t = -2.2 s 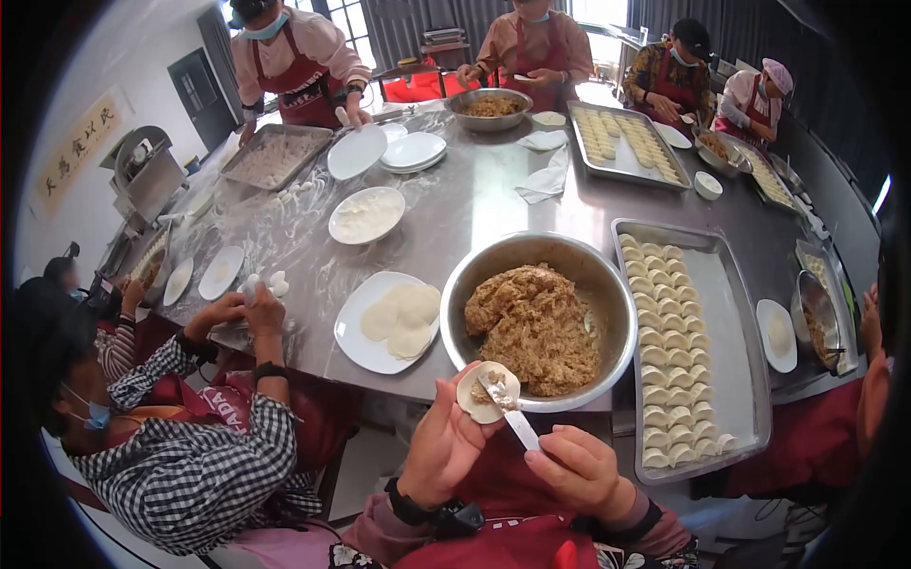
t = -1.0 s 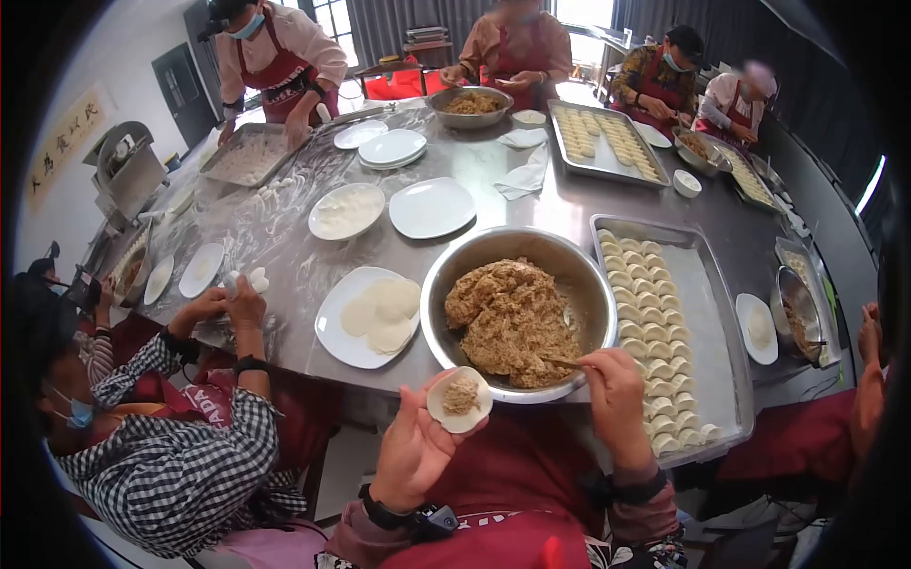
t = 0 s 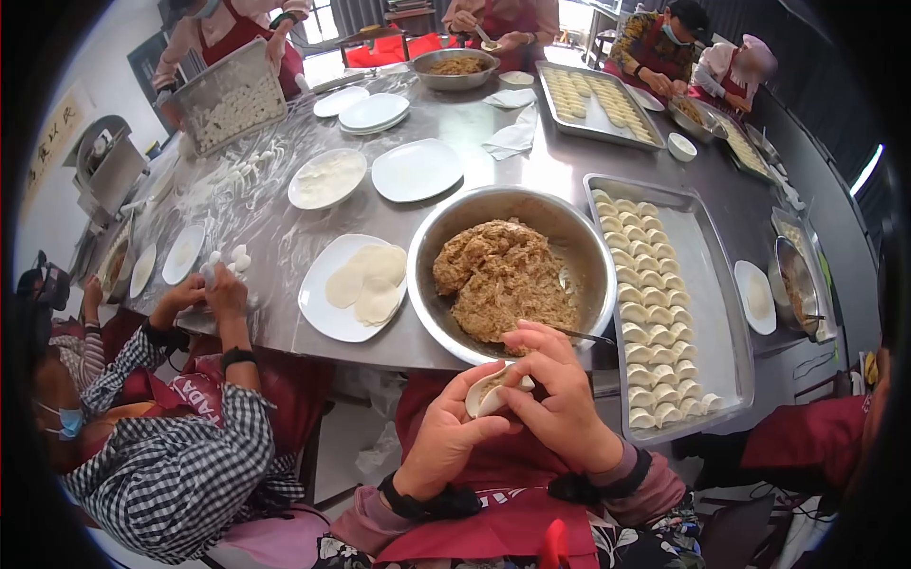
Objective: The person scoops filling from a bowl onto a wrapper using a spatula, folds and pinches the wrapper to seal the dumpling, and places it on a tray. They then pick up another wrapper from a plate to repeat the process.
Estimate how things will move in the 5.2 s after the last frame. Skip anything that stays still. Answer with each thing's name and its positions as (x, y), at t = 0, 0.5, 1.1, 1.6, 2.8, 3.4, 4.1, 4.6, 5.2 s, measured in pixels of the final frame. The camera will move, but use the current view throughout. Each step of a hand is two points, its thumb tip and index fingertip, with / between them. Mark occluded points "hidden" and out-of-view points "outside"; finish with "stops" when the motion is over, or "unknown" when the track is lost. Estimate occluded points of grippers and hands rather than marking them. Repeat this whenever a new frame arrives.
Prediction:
dumpling wrapper with filling: (494, 391) (481, 388) (489, 391) (486, 395) (485, 407) (482, 407) (481, 398) stops
left hand: (503, 415)/(501, 364) (481, 410)/(472, 361) (495, 412)/(486, 367) (492, 406)/(491, 370) (495, 416)/(490, 374) (493, 417)/(497, 381) (479, 408)/(483, 372) (488, 413)/(482, 369) (487, 413)/(487, 376)
right hand: (508, 390)/(515, 381) (527, 389)/(531, 368) (516, 399)/(526, 386) (513, 399)/(518, 386) (504, 406)/(510, 395) (499, 408)/(506, 399) stops

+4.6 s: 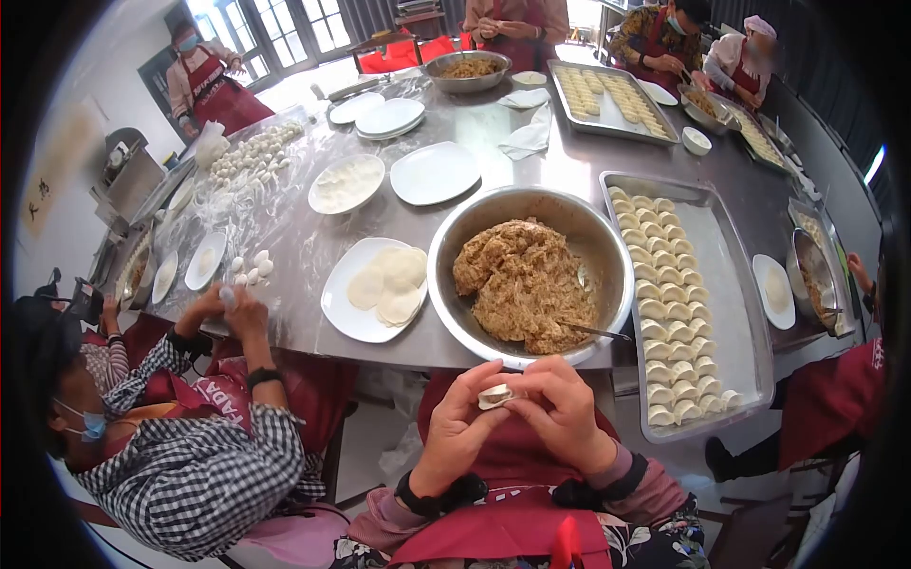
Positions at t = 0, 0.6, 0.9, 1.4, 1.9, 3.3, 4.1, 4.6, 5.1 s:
dumpling wrapper with filling: (495, 397) (499, 396) (495, 400) (462, 379) (474, 376) (487, 385) (483, 386) (480, 386) (511, 393)
flat metal spatula: (595, 331) (595, 331) (595, 331) (587, 323) (617, 342) (570, 394) (557, 399) (592, 325) (602, 326)
left hand: (506, 410)/(501, 366) (506, 410)/(506, 373) (496, 406)/(490, 366) (466, 385)/(457, 349) (477, 381)/(471, 346) (490, 388)/(487, 359) (485, 388)/(480, 353) (475, 384)/(481, 361) (504, 396)/(510, 361)
right hand: (514, 400)/(518, 389) (512, 402)/(518, 392) (587, 378)/(604, 360) (583, 330)/(582, 321) (683, 336)/(672, 330) (611, 400)/(616, 394) (594, 406)/(596, 403) (607, 329)/(606, 327) (542, 405)/(558, 373)

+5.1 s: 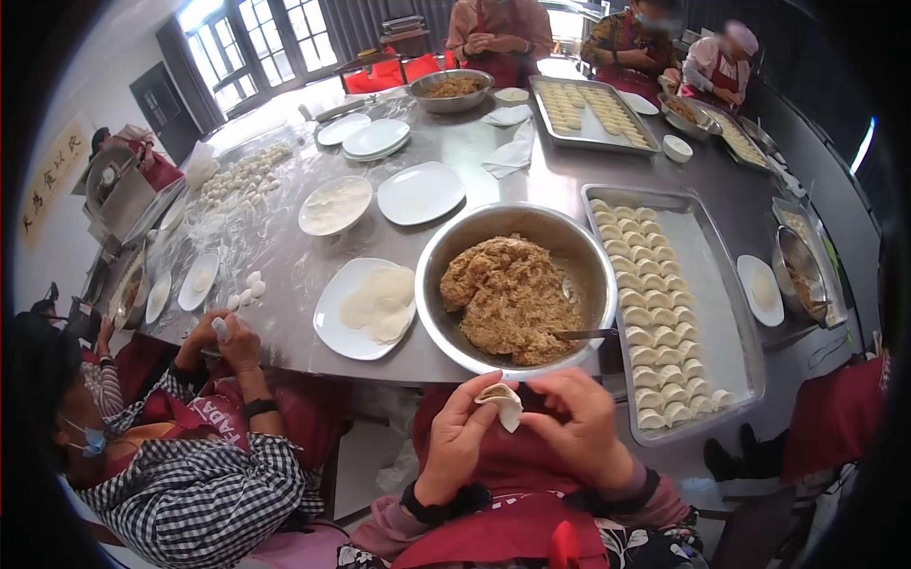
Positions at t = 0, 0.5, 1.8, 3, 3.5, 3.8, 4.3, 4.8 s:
dumpling wrapper with filling: (500, 403) (509, 411) (510, 409) (515, 415) (514, 418) (509, 438) (523, 433) (518, 422)
left hand: (493, 405)/(497, 373) (503, 412)/(511, 384) (506, 412)/(507, 381) (511, 423)/(500, 377) (509, 423)/(505, 381) (511, 430)/(497, 383) (521, 427)/(524, 403) (527, 433)/(520, 394)
right hand: (529, 413)/(543, 382) (516, 409)/(526, 402) (516, 409)/(521, 395) (516, 405)/(519, 395) (511, 418)/(515, 387) (505, 432)/(493, 411) (520, 427)/(509, 418) (528, 417)/(522, 408)

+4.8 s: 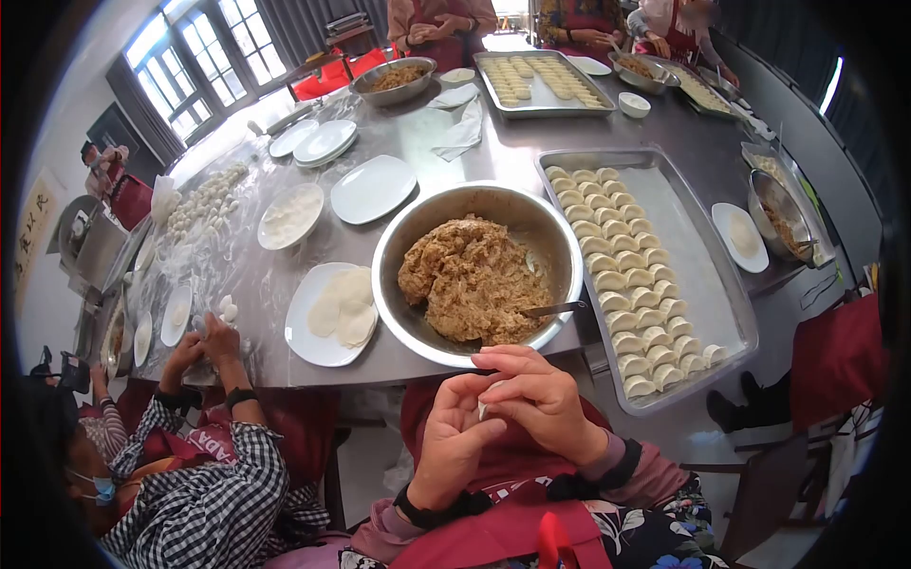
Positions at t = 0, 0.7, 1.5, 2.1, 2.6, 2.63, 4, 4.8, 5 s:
dumpling wrapper with filling: (485, 411) (495, 400) (484, 409) (488, 413) hidden hidden (494, 409) (515, 396) (516, 400)
left hand: (498, 422)/(485, 382) (449, 402)/(489, 369) (441, 390)/(498, 373) (456, 385)/(511, 380) (461, 384)/(508, 381) (462, 384)/(508, 381) (462, 388)/(509, 385) (444, 376)/(516, 364) (453, 376)/(523, 365)
right hand: (495, 405)/(486, 397) (503, 385)/(492, 366) (495, 404)/(486, 391) (490, 418)/(481, 409) (485, 423)/(481, 414) (486, 423)/(482, 415) (502, 416)/(495, 409) (518, 397)/(506, 369) (523, 393)/(509, 370)

